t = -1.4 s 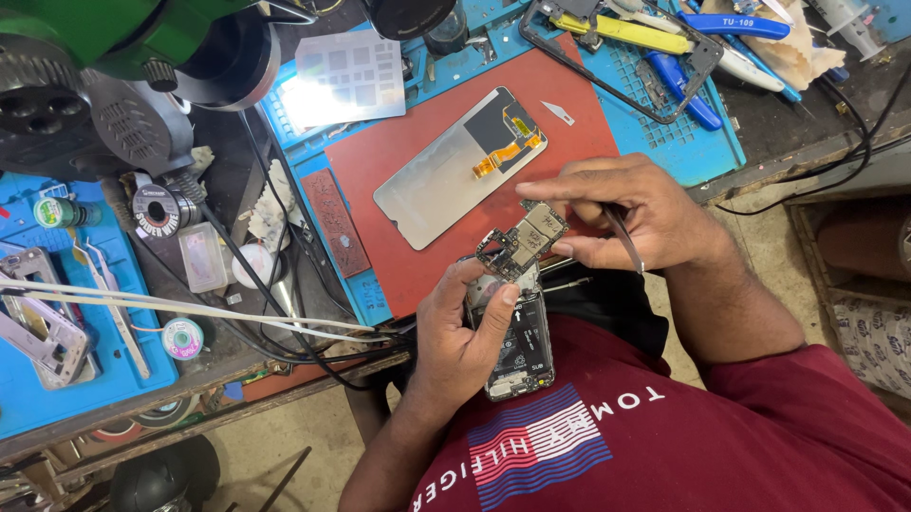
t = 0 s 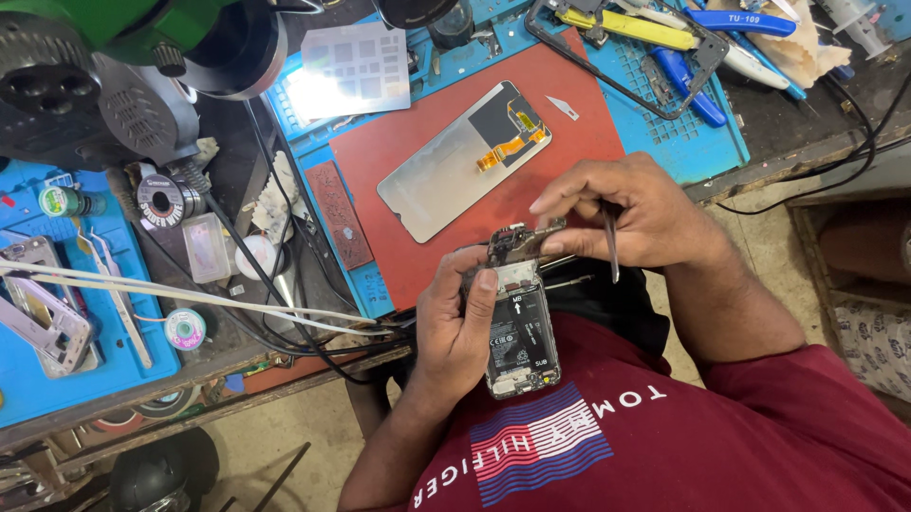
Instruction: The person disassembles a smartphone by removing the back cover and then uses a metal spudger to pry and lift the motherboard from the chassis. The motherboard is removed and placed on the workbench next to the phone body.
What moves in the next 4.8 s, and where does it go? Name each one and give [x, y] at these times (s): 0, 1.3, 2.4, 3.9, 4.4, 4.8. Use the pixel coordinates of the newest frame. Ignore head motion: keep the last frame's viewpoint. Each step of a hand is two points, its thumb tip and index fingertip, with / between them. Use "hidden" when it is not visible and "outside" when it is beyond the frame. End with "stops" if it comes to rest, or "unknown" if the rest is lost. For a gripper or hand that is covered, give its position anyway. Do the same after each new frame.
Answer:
opened smartphone body: [518, 330] [513, 330] [506, 332] [505, 325] [502, 328] [408, 275]
phone motherboard: [522, 242] [550, 280] [537, 281] [535, 277] [531, 274] [520, 192]
metal tweezers (prying tool): [612, 245] [659, 363] [613, 349] [612, 353] [615, 346] [595, 251]
left hand: [490, 275]/[498, 257] [486, 337]/[471, 266] [488, 326]/[492, 304] [485, 311]/[494, 296] [485, 316]/[490, 299] [396, 281]/[339, 220]
right hand: [552, 255]/[539, 208] [566, 303]/[579, 307] [541, 304]/[551, 313] [539, 305]/[552, 313] [544, 298]/[556, 305] [549, 213]/[557, 207]

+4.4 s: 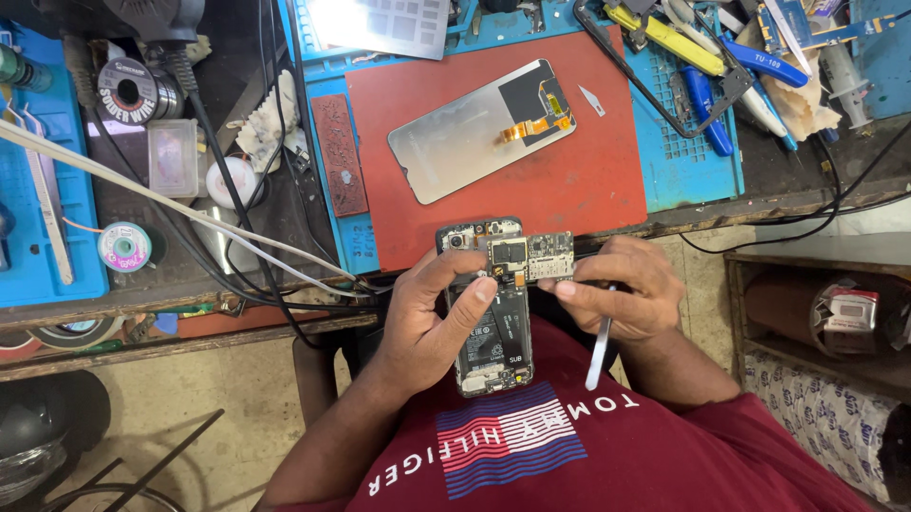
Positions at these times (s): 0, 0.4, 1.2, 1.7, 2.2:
opened smartphone body: [485, 309] [405, 234] [412, 155] stops
phone motherboard: [530, 257] [535, 173] [520, 172] stops
metal tweezers (prying tool): [601, 341] [598, 247] [589, 122] [595, 136] [595, 136]
left hand: [486, 287]/[492, 272] [405, 230]/[367, 145] [407, 117]/[373, 52] [247, 484]/[242, 491] unknown
right hand: [543, 282]/[559, 288] [568, 197]/[580, 191] [605, 151]/[615, 123] [554, 263]/[561, 253] [558, 290]/[555, 281]

